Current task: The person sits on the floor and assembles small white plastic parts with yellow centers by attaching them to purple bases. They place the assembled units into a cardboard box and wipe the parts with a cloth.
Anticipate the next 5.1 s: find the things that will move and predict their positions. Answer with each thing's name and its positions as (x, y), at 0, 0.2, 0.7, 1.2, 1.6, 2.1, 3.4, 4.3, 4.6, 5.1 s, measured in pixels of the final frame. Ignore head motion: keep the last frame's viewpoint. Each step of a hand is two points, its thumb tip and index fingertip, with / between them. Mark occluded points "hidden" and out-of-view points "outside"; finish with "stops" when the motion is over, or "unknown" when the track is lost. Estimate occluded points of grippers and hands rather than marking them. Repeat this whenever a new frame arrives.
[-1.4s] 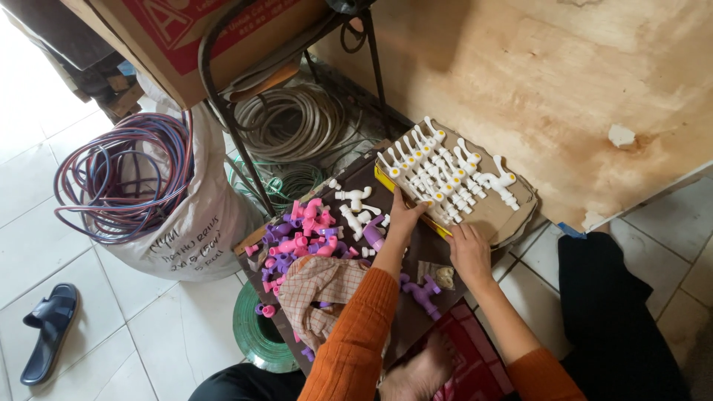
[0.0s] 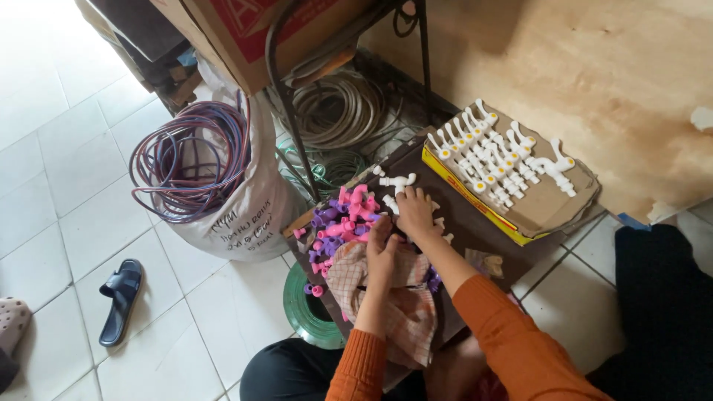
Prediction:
white plastic faucet with yellow center: (392, 205) (392, 204) (338, 254) (400, 259) (402, 259) (383, 268) (410, 259) (405, 267) (425, 272) (412, 269)
checkered beige cloth: (399, 301) (399, 301) (392, 305) (404, 286) (440, 303) (418, 306) (443, 299) (425, 304) (427, 307) (426, 295)
left hand: (396, 236)/(381, 216) (389, 226)/(376, 215) (349, 259)/(330, 244) (408, 288)/(397, 258) (394, 282)/(391, 267) (378, 285)/(375, 272) (402, 286)/(411, 291) (410, 281)/(404, 268) (417, 276)/(413, 258) (419, 279)/(402, 253)
right hand: (401, 214)/(401, 202) (390, 216)/(400, 202) (410, 282)/(409, 273) (399, 277)/(403, 273) (448, 243)/(439, 240) (437, 257)/(432, 257) (448, 265)/(427, 250) (437, 275)/(448, 273) (446, 275)/(447, 270) (430, 278)/(434, 241)

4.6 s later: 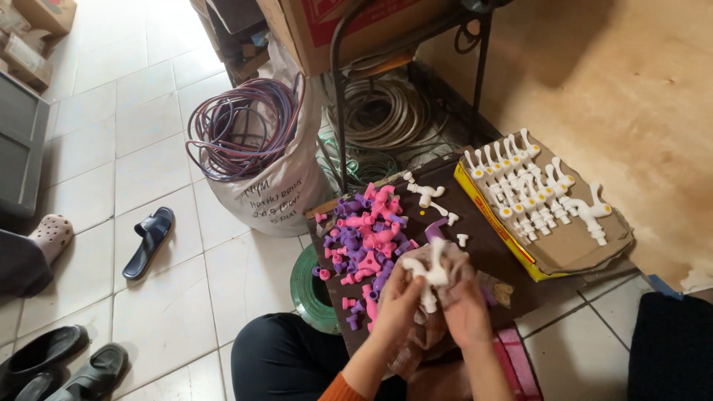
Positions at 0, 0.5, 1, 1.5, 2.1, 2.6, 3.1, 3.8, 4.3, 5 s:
white plastic faucet with yellow center: (435, 274) (422, 269) (442, 281) (443, 296) (425, 286) (383, 267) (391, 277) (385, 271) (400, 282) (403, 274)
checkered beige cloth: (429, 303) (430, 294) (426, 299) (415, 293) (436, 296) (415, 302) stops
small white plastic connector: (463, 256) (463, 256) (463, 256) (463, 256) (463, 256) (463, 256) (463, 256) (467, 236) (444, 293) (436, 274)
left hand: (425, 279)/(425, 262) (427, 283)/(416, 255) (428, 278)/(432, 268) (446, 315)/(451, 297) (431, 296)/(424, 281) (395, 271)/(380, 263) (408, 281)/(385, 248) (395, 273)/(373, 252) (414, 281)/(399, 257) (426, 281)/(411, 255)
right hand: (454, 285)/(456, 282) (438, 286)/(450, 252) (471, 285)/(464, 289) (463, 279)/(468, 265) (453, 282)/(460, 269) (429, 293)/(423, 272) (419, 294)/(421, 287) (465, 240)/(467, 233) (445, 303)/(443, 286) (442, 273)/(438, 269)

